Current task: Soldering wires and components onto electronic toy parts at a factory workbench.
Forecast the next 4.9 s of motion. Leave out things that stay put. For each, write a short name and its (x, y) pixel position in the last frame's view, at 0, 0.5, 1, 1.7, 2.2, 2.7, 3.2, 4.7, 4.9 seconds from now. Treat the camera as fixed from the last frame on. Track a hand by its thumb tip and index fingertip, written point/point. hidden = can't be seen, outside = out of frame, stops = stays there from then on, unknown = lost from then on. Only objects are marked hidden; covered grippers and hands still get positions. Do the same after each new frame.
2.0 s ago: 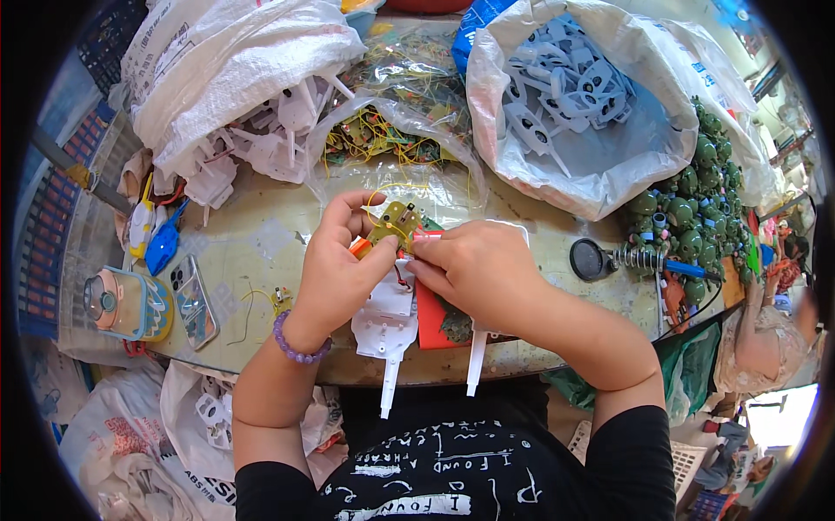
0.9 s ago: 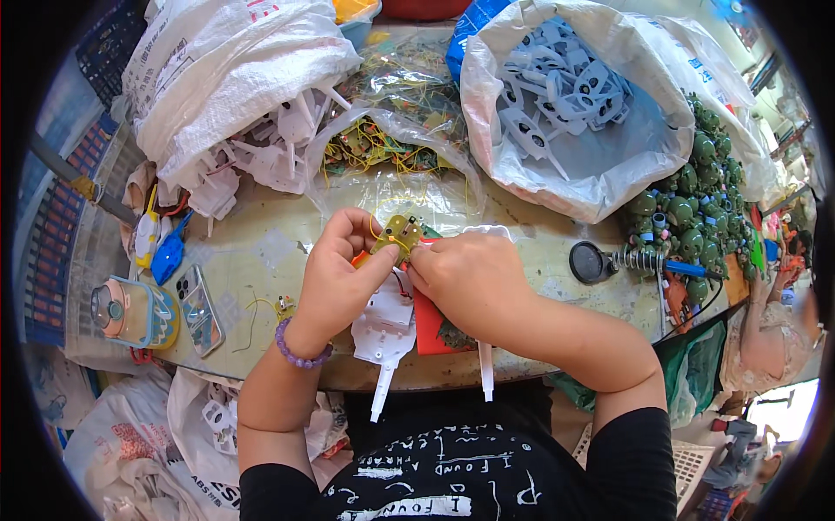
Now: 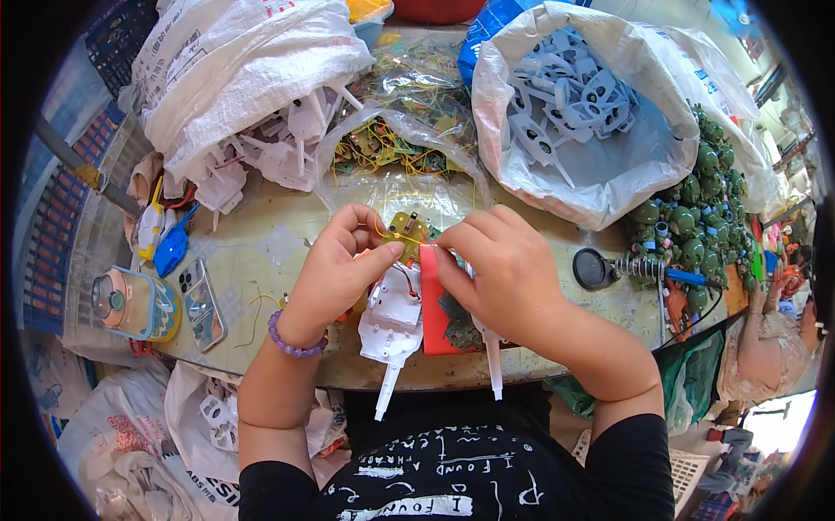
white plastic toy shell with round speaker: (491, 333) (491, 333) (491, 333) (491, 333) (491, 333) (491, 277) (472, 299) stops
blue and black soldering iron: (681, 276) (681, 276) (681, 276) (681, 276) (681, 276) (681, 276) (681, 276) (705, 360) (614, 391)
left hand: (397, 246)/(384, 228) (396, 250)/(384, 228) (400, 259)/(386, 236) (408, 242)/(417, 227) (416, 248)/(427, 229) (384, 230)/(388, 218) (422, 284)/(433, 275) (448, 296)/(444, 289) (442, 296)/(442, 291)
right hand: (440, 254)/(449, 248) (441, 253)/(429, 238) (431, 216)/(422, 206) (434, 228)/(417, 201) (438, 247)/(424, 227) (466, 306)/(468, 275) (508, 317)/(501, 303) (733, 376)/(732, 366) (652, 455)/(663, 408)

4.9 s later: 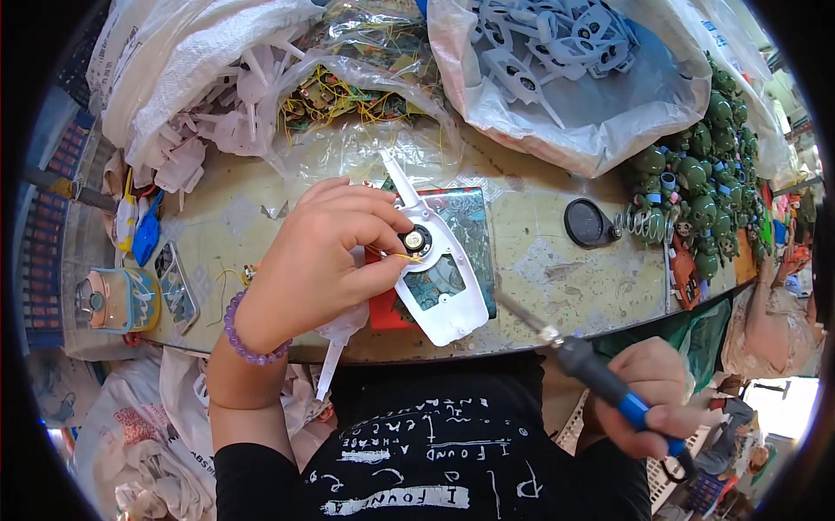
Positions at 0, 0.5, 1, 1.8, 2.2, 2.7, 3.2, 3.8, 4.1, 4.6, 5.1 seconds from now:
blue and black soldering iron: (603, 379) (522, 359) (513, 353) (505, 346) (591, 341) (605, 328) (592, 327) (544, 332) (537, 334) (532, 329) (548, 344)
left hand: (393, 261)/(391, 256) (394, 261)/(391, 256) (395, 260)/(392, 258) (394, 262)/(392, 257) (395, 262)/(394, 256) (367, 254)/(372, 238) (381, 271)/(383, 266) (395, 266)/(392, 268) stops
right hand: (638, 466)/(658, 411) (560, 465)/(570, 398) (547, 463)/(561, 393) (524, 446)/(551, 383) (637, 438)/(637, 378) (657, 383)/(643, 339) (649, 397)/(637, 342) (586, 423)/(595, 364) (584, 429)/(584, 366) (545, 426)/(571, 369) (550, 436)/(583, 385)

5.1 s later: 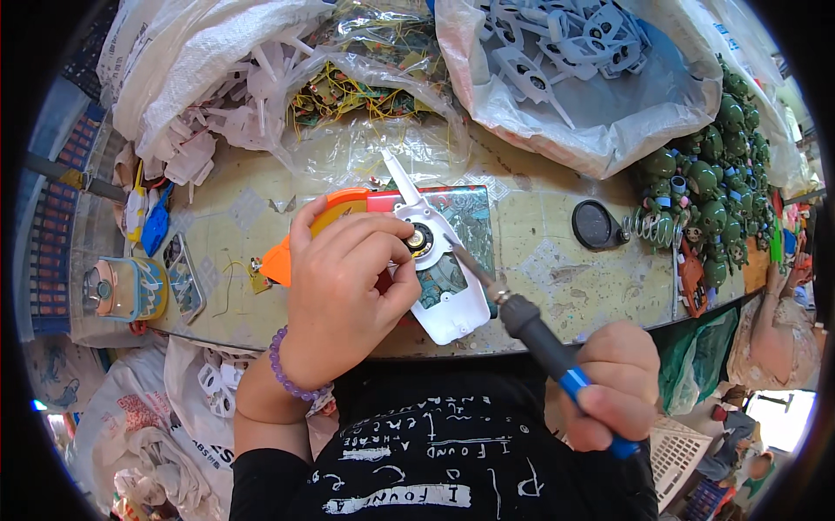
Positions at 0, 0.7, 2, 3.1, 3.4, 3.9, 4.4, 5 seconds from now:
white plastic toy shell with battery compartment: (346, 318) (346, 318) (346, 318) (346, 318) (336, 314) (189, 363) (232, 389) hidden
white plastic toy shell with round speaker: (433, 264) (433, 264) (438, 216) (346, 276) (349, 282) (200, 351) (236, 382) hidden
blue and black soldering iron: (545, 348) (745, 277) (701, 244) stops
left hand: (397, 260)/(394, 265) (396, 256)/(390, 259) (312, 242)/(338, 201) (307, 335)/(309, 318) (348, 346)/(366, 343) (245, 388)/(253, 375) (228, 396)/(240, 416) (272, 118)/(272, 124)
right hand: (543, 444)/(581, 393) (778, 282)/(767, 285) (345, 155)/(346, 119) (366, 389)/(355, 386) (363, 406)/(360, 384) (417, 108)/(412, 99) (426, 119)/(425, 119) (457, 131)/(454, 113)

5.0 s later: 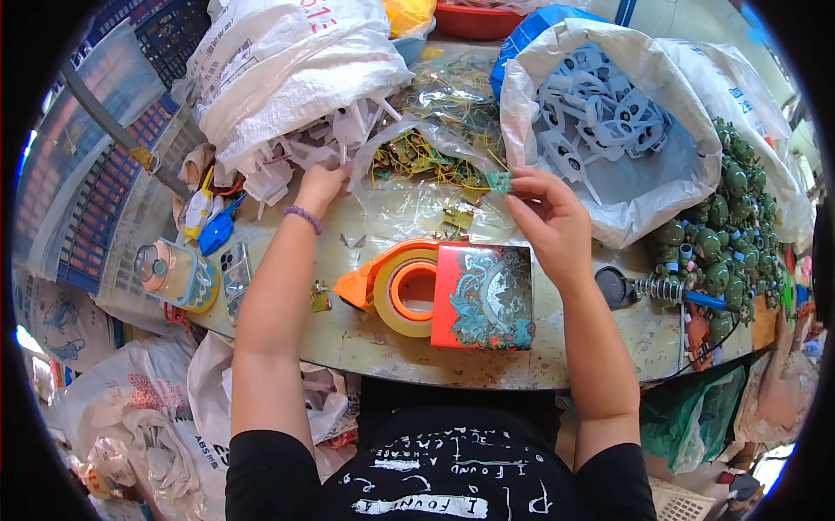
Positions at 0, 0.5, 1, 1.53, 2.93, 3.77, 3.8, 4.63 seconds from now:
blue and black soldering iron: (697, 298) (697, 298) (697, 298) (697, 298) (697, 298) (697, 298) (697, 298) (719, 376)
small circuit board with yellow wires: (498, 182) (503, 261) (498, 297) (502, 294) (484, 279) (478, 279) (478, 280) (487, 281)
white plastic toy shell with battery compartment: hidden (304, 181) (409, 305) (427, 332) stops
left hand: (347, 164)/(345, 168) (279, 251)/(287, 251) (396, 382)/(397, 369) (417, 292)/(435, 282) (455, 303)/(459, 294) (447, 299)/(452, 293) (447, 299)/(452, 293) (458, 301)/(460, 295)
right hand: (511, 203)/(511, 189) (518, 281)/(521, 263) (512, 315)/(508, 291) (493, 315)/(511, 273) (493, 305)/(492, 290) (590, 305)/(596, 298) (625, 311)/(629, 308) (743, 386)/(744, 390)

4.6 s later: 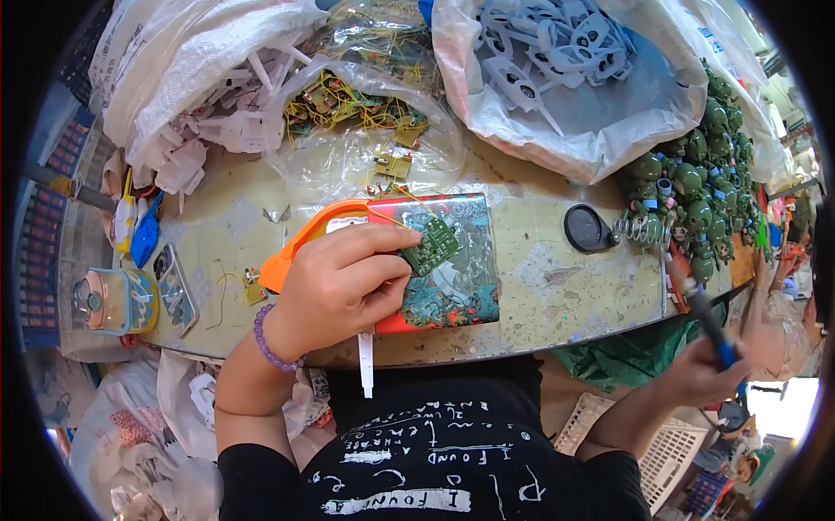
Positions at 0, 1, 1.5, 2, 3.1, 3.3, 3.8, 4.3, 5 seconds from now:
blue and black soldering iron: (711, 326) (498, 375) (494, 371) (491, 373) (531, 211) (506, 199) (473, 192) (467, 199) (594, 333)
right hand: (739, 339)/(739, 343) (507, 452)/(520, 418) (502, 451)/(515, 418) (497, 450)/(510, 419) (591, 265)/(561, 220) (564, 237)/(533, 199) (523, 233)/(495, 193) (505, 244)/(483, 203) (649, 360)/(615, 343)

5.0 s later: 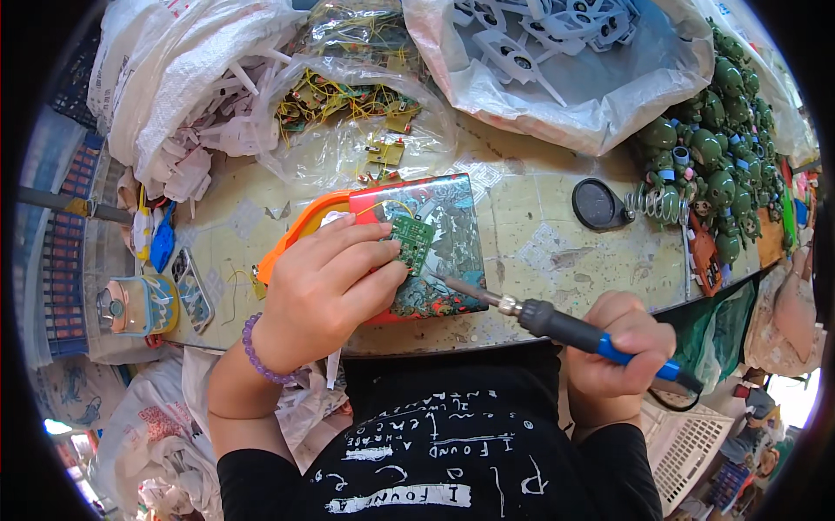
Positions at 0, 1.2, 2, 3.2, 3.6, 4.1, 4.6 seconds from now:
blue and black soldering iron: (574, 332) (518, 364) (752, 257) (716, 222) stops
small circuit board with yellow wires: (410, 244) (410, 241) (402, 240) (413, 235) (410, 242) (371, 220) (322, 232)
white plastic toy shell with round speaker: hidden hidden hidden hidden hidden (474, 126) (396, 275)
left hand: (385, 286)/(394, 264) (387, 289)/(395, 270) (384, 284)/(393, 266) (387, 283)/(395, 267) (410, 267)/(388, 224) (371, 255)/(355, 189) (303, 262)/(290, 180)
right hand: (659, 359)/(623, 336) (532, 428)/(544, 390) (783, 284)/(772, 276) (540, 79)/(537, 78) (541, 87)/(540, 87) (512, 221)/(515, 201) (365, 255)/(309, 178)

